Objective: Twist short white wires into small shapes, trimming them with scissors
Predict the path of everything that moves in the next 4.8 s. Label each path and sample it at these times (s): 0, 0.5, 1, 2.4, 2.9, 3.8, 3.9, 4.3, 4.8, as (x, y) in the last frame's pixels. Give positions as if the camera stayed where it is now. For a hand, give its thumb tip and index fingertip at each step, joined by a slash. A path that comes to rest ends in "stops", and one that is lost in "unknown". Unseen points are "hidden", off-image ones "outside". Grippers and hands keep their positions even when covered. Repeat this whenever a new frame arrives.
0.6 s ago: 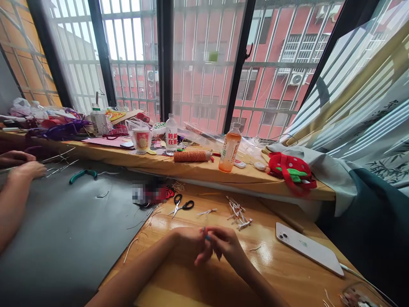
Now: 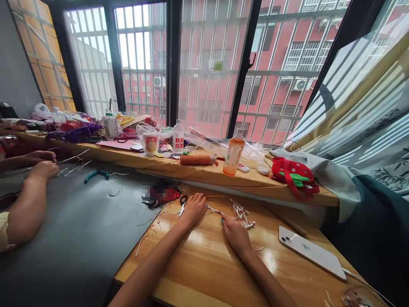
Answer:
thin yellow craft tool: (214, 197) (204, 196) (230, 207) (240, 219) stops
left hand: (206, 205)/(207, 200) (201, 201)/(203, 201) (223, 207)/(227, 206) (218, 210)/(219, 213) (218, 212)/(215, 217) (223, 217)/(224, 217) (223, 217)/(224, 217) (224, 216)/(225, 215) (226, 221)/(227, 216)
right hand: (225, 220)/(222, 217) (226, 219)/(225, 212) (232, 215)/(226, 203) (230, 217)/(227, 210) (229, 219)/(224, 213) (230, 223)/(228, 226) (231, 223)/(229, 228) (228, 223)/(232, 229) (229, 225)/(233, 229)

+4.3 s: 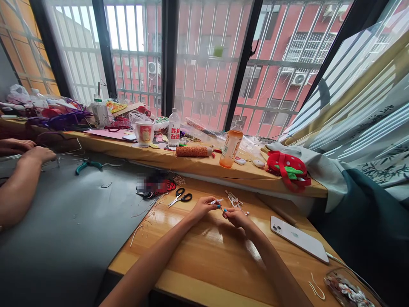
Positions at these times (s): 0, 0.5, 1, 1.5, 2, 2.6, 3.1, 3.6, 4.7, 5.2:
right hand: (223, 213)/(227, 219) (224, 215)/(228, 219) (222, 210)/(222, 216) (222, 210)/(218, 209) (223, 211)/(219, 204) (224, 211)/(220, 209) (226, 212)/(218, 205) (226, 210)/(221, 207) (229, 213)/(226, 214) (222, 210)/(223, 208)

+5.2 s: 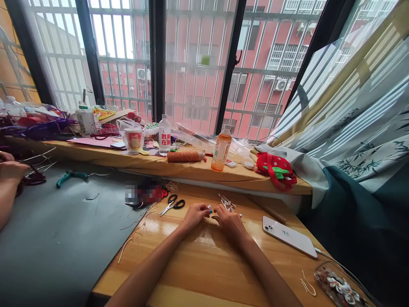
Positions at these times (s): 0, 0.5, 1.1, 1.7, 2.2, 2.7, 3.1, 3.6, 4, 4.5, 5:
short white wire with knotted ends: (210, 210) (210, 206) (207, 212) (203, 214) (204, 215) (203, 212) (204, 215) (204, 216) (205, 218) stops
left hand: (210, 211)/(211, 215) (209, 203)/(209, 202) (207, 201)/(207, 202) (206, 202)/(205, 206) (206, 202)/(206, 205) (205, 201)/(205, 204) (206, 202)/(206, 205) (208, 204)/(208, 207) stops
right hand: (215, 214)/(215, 211) (218, 213)/(216, 216) (215, 216)/(211, 219) (211, 220)/(209, 222) (212, 219)/(210, 220) (212, 218)/(208, 216) (212, 218)/(210, 217) (213, 218)/(209, 217) (214, 217)/(210, 214) (214, 218)/(209, 215) (214, 216)/(211, 211)

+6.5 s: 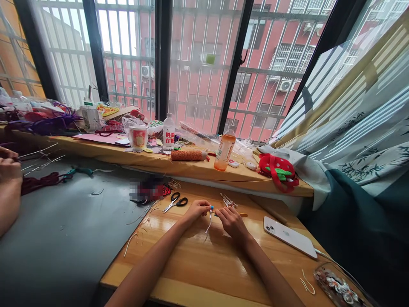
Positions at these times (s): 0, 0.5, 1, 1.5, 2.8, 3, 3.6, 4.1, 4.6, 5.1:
short white wire with knotted ends: (210, 223) (210, 223) (211, 223) (209, 219) (218, 226) (222, 225) (222, 229) (216, 212) stops
left hand: (213, 207)/(211, 210) (214, 209)/(212, 210) (214, 209)/(213, 211) (212, 203)/(213, 208) (216, 215)/(218, 214) (216, 219)/(217, 219) (215, 215)/(214, 217) (216, 209)/(212, 213) (213, 202)/(213, 211) (216, 208)/(216, 209)
right hand: (219, 214)/(214, 212) (220, 214)/(215, 214) (221, 213)/(216, 218) (216, 213)/(212, 213) (220, 215)/(218, 217) (221, 215)/(221, 222) (228, 212)/(231, 223) (218, 212)/(218, 213) (222, 209)/(222, 215) (228, 203)/(226, 207)

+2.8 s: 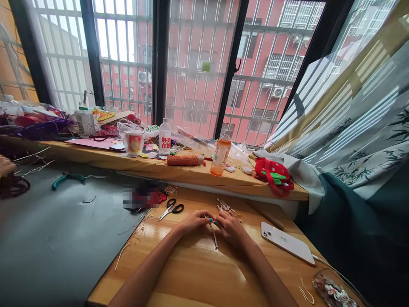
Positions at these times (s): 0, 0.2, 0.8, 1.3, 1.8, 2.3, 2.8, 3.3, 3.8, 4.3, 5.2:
short white wire with knotted ends: (214, 234) (219, 232) (218, 236) (212, 218) (213, 217) (213, 215) (209, 209) (204, 207) (205, 212) (213, 205) (206, 206)
left hand: (212, 221)/(214, 221) (212, 226)/(214, 226) (211, 221)/(210, 224) (212, 215)/(208, 219) (209, 208)/(210, 217) (213, 214)/(213, 216) (209, 206)/(209, 203) (205, 202)/(205, 197) (207, 204)/(208, 199) (213, 211)/(214, 215) (208, 209)/(208, 211)
right hand: (217, 222)/(215, 224) (217, 222)/(218, 229) (225, 218)/(228, 230) (214, 218)/(214, 219) (219, 215)/(219, 222) (225, 209)/(223, 213) (218, 221)/(211, 218) (211, 219)/(209, 216) (207, 223)/(207, 231) (214, 214)/(212, 220) (218, 217)/(215, 212)

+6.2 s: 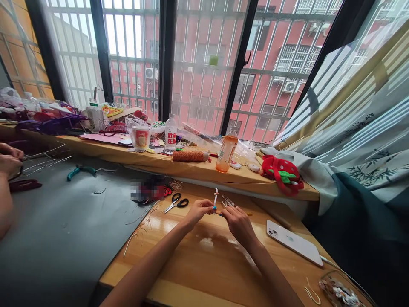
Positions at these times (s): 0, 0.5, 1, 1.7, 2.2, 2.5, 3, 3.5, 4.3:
short white wire with knotted ends: (215, 200) (220, 207) (214, 205) (212, 202) (217, 207) (212, 204) (210, 208) (207, 214) (208, 212)
thin yellow craft tool: (234, 213) (235, 219) (233, 220) (233, 215) (233, 219) (235, 217) (231, 217) (227, 223) (230, 223)
left hand: (216, 209)/(216, 210) (219, 216)/(219, 217) (218, 214)/(216, 215) (216, 208)/(215, 211) (217, 216)/(217, 217) (217, 212)/(216, 213) (208, 199)/(211, 203) (208, 204)/(209, 204) (209, 202)/(211, 203)
right hand: (224, 213)/(222, 217) (220, 216)/(226, 229) (220, 217)/(220, 218) (224, 216)/(217, 209) (223, 218)/(220, 214) (223, 216)/(223, 218) (222, 218)/(217, 218) (214, 225)/(215, 229) (216, 221)/(213, 222)

